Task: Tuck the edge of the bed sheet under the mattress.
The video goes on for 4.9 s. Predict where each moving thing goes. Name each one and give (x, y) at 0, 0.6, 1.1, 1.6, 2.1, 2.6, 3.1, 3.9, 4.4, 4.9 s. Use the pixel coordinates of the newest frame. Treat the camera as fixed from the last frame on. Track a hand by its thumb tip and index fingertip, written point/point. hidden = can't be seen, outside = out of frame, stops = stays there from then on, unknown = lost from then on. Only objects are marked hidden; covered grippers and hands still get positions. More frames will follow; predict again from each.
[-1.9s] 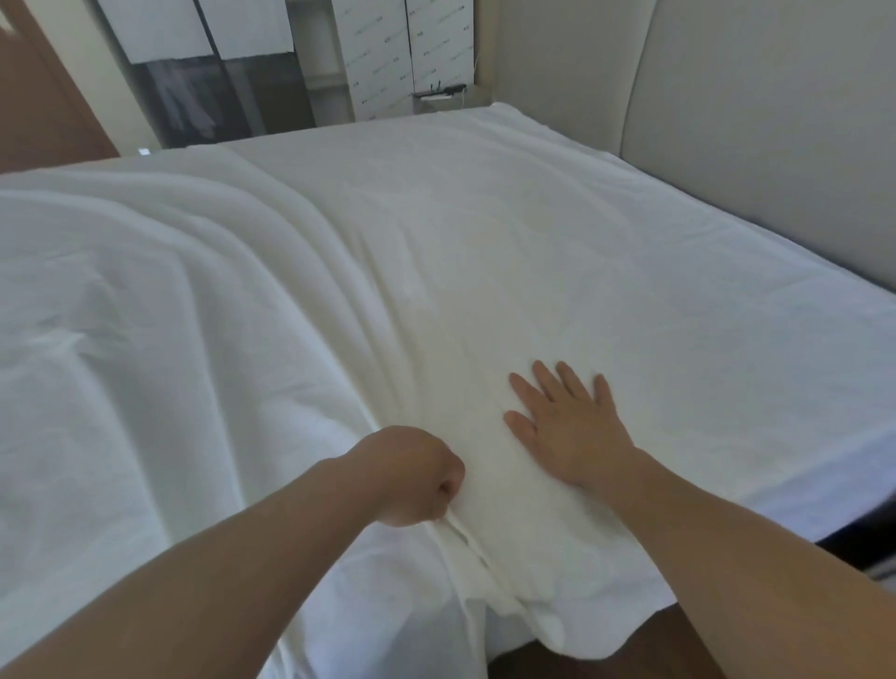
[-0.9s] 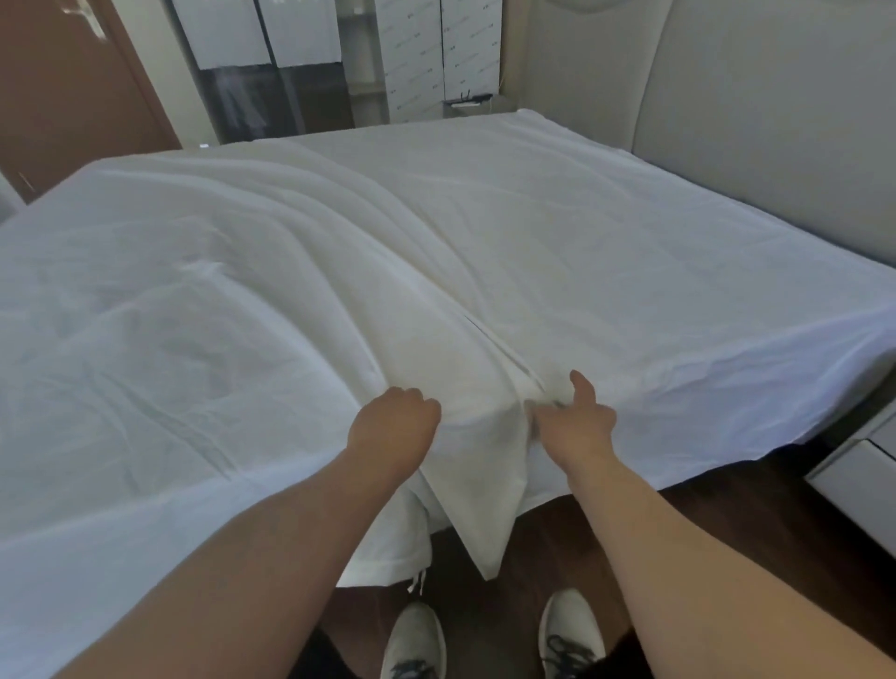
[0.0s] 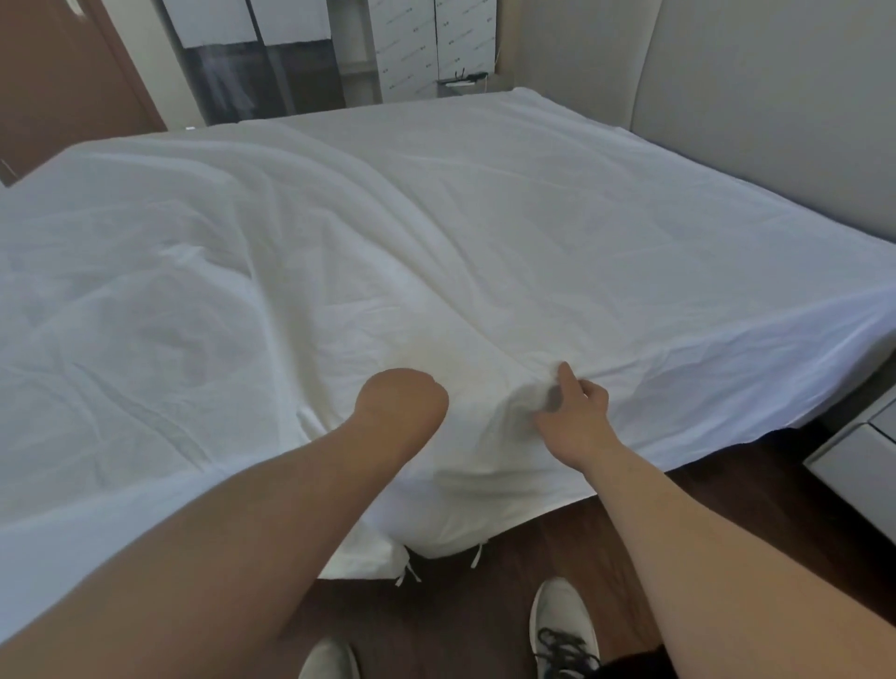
white bed sheet: (392, 273) (429, 264) (416, 263) (371, 268) (295, 286) (274, 291) (285, 286) (294, 281) (310, 287) (335, 286)
left hand: (386, 409)/(406, 416) (484, 397)/(475, 368) (444, 433)/(448, 362) (286, 451)/(291, 410) (230, 454)/(233, 462) (54, 523)/(84, 531) (111, 495)/(145, 498) (108, 501)/(136, 486) (204, 459)/(235, 457) (324, 422)/(334, 376)
right hand: (540, 413)/(565, 365) (555, 390)/(569, 348) (520, 397)/(525, 359) (422, 395)/(412, 370) (372, 438)/(366, 406) (377, 437)/(384, 385) (381, 434)/(381, 385) (386, 438)/(380, 390) (422, 413)/(421, 409) (440, 412)/(431, 420)

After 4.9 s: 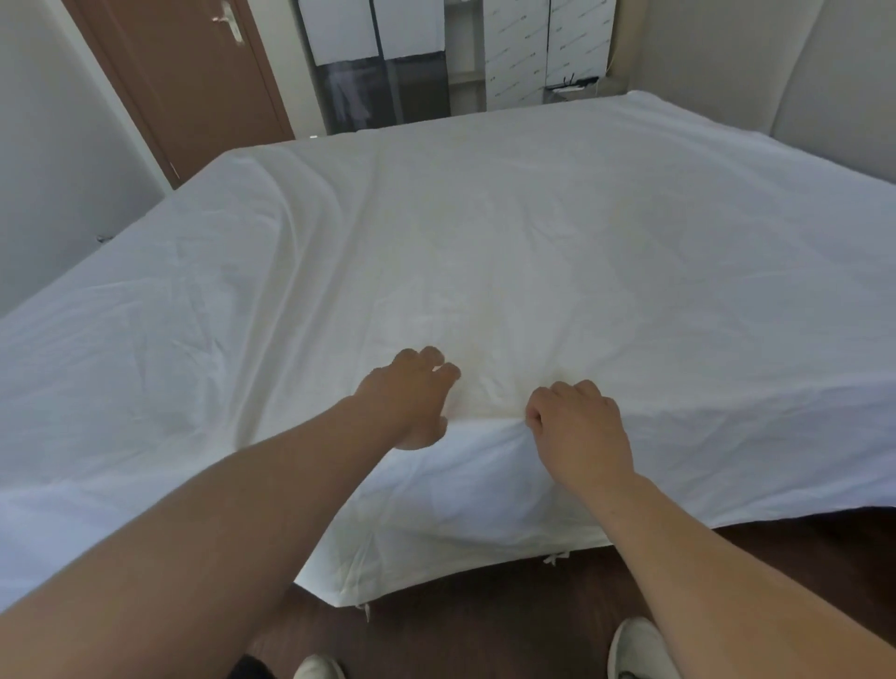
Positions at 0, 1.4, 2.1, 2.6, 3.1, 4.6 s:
white bed sheet: (462, 287) (397, 283) (236, 295) (170, 309) (140, 340) (52, 354)
left hand: (440, 415)/(450, 372) (279, 439)/(283, 425) (143, 428)/(93, 450) (96, 455)/(102, 462) (29, 448)/(33, 469) outside
right hand: (552, 422)/(543, 429) (403, 418)/(398, 389) (147, 382)/(147, 370) (93, 407)/(99, 395) (120, 467)/(133, 435) (29, 534)/(73, 471)

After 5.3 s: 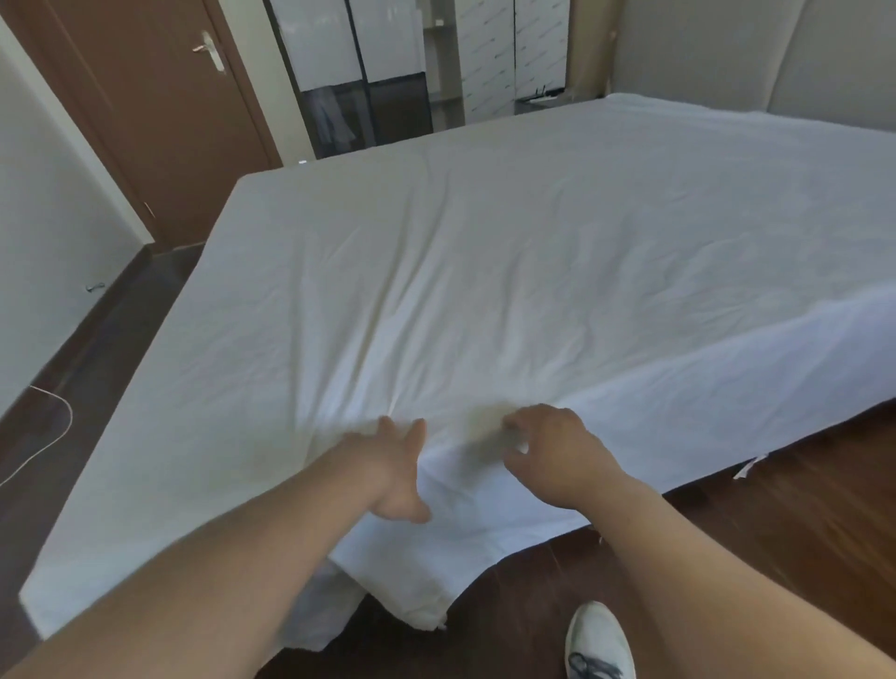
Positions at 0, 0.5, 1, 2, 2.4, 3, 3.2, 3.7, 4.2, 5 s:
white bed sheet: (497, 294) (543, 265) (530, 259) (426, 314) (331, 345) (294, 351) (308, 348) (284, 348) (287, 344) (273, 349)
left hand: (430, 511)/(419, 418) (572, 361)/(557, 323) (560, 383)/(546, 344) (200, 551)/(205, 512) (187, 532)/(184, 537) (99, 543)/(121, 522) (48, 551)/(45, 584) (18, 577)/(34, 575) (13, 592)/(23, 591) (164, 497)/(159, 460)
right hand: (512, 446)/(510, 420) (606, 431)/(593, 383) (605, 375)/(617, 331) (335, 504)/(330, 456) (282, 507)/(280, 458) (265, 502)/(288, 466) (239, 525)/(240, 481) (221, 550)/(207, 494) (219, 551)/(208, 494) (214, 557)/(207, 497)

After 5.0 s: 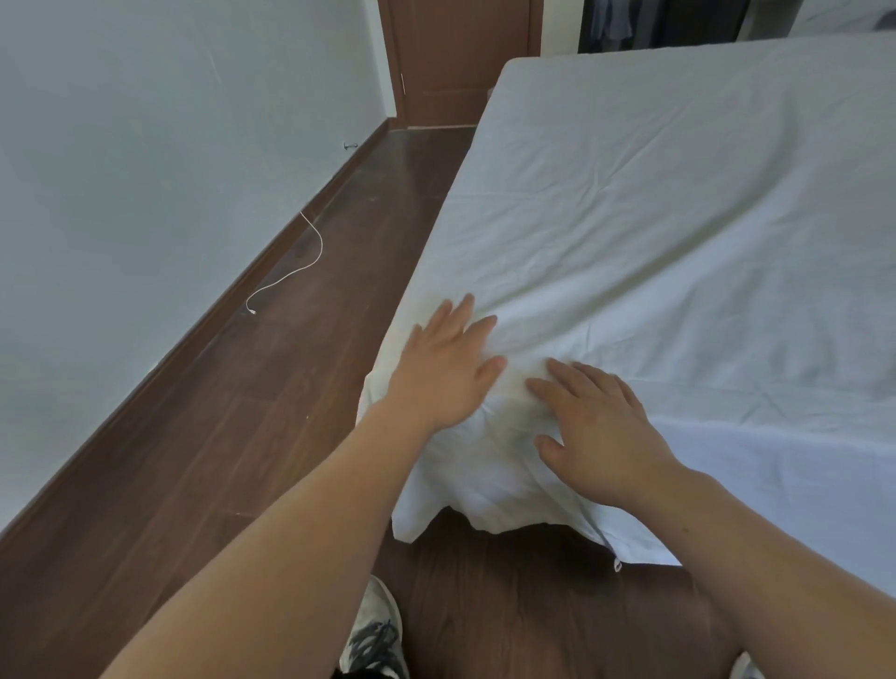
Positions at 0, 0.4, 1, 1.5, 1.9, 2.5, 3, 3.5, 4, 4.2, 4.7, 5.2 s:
white bed sheet: (672, 245) (676, 249) (708, 251) (812, 244) (812, 244) (812, 244) (812, 244) (623, 186) (576, 193) (575, 191) (579, 186) (810, 268)
left hand: (496, 356)/(485, 319) (405, 324)/(368, 310) (414, 287)/(359, 298) (743, 458)/(739, 400) outside outside/(870, 427) (512, 307)/(508, 274) (412, 263)/(435, 252) (432, 246)/(423, 275) (422, 251)/(413, 278) (429, 283)/(436, 279) (490, 300)/(516, 265)
right hand: (535, 432)/(531, 373) (542, 434)/(528, 380) (662, 399)/(660, 365) outside unknown

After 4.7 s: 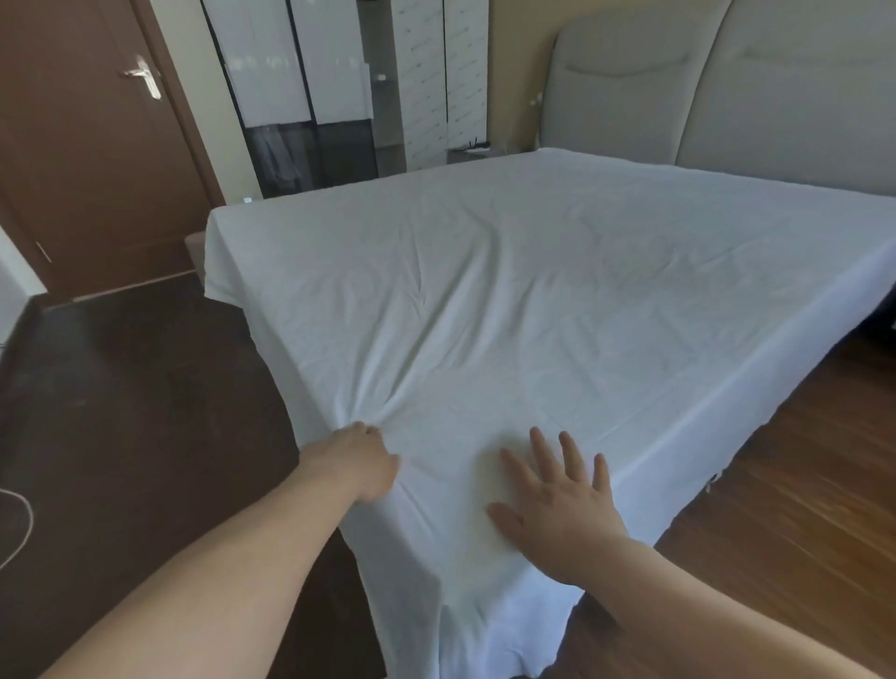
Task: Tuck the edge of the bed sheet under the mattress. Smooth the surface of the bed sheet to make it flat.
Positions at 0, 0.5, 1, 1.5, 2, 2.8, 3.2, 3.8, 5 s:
white bed sheet: (504, 308) (517, 301) (517, 301) (517, 301) (517, 301) (517, 301) (517, 301) (517, 301) (314, 164)
left hand: (389, 455)/(375, 447) (501, 434)/(479, 392) (516, 326)/(482, 337) outside outside outside (92, 13)/(109, 25) (189, 35)/(210, 46) (232, 215)/(251, 218)
right hand: (495, 499)/(507, 446) (594, 432)/(599, 408) (594, 307)/(597, 311) outside outside (114, 16)/(138, 32) (155, 35)/(176, 44) (204, 40)/(225, 47) (210, 220)/(238, 224)

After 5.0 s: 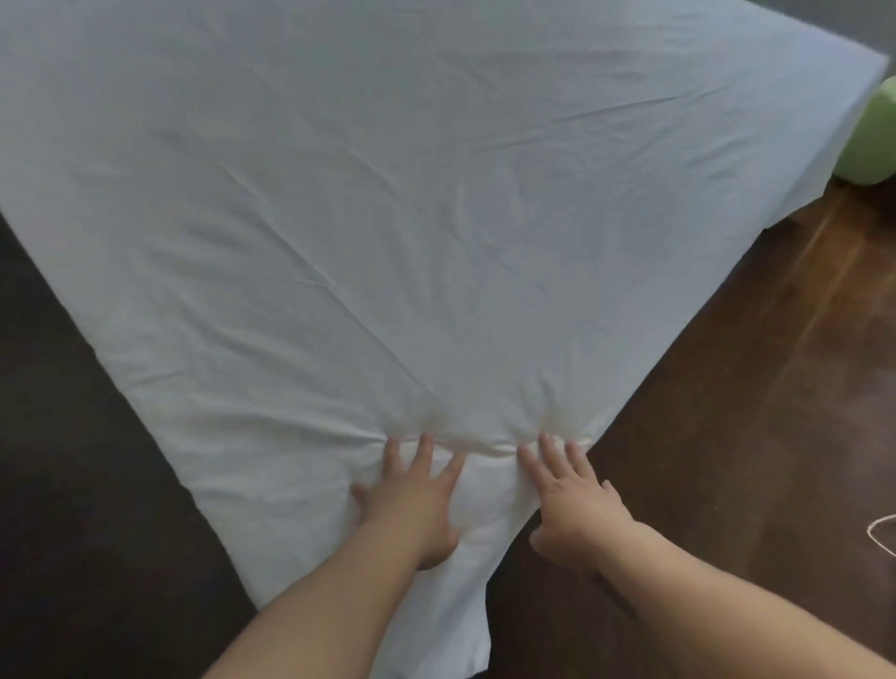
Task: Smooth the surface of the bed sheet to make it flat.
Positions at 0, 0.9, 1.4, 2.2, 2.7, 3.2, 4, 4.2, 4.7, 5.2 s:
white bed sheet: (448, 175) (430, 205) (417, 140) stops
left hand: (456, 520)/(463, 448) (409, 533)/(388, 438) (358, 563)/(341, 496) outside unknown
right hand: (546, 526)/(523, 443) (472, 480)/(441, 416) (421, 506)/(417, 461) outside/(49, 139) unknown

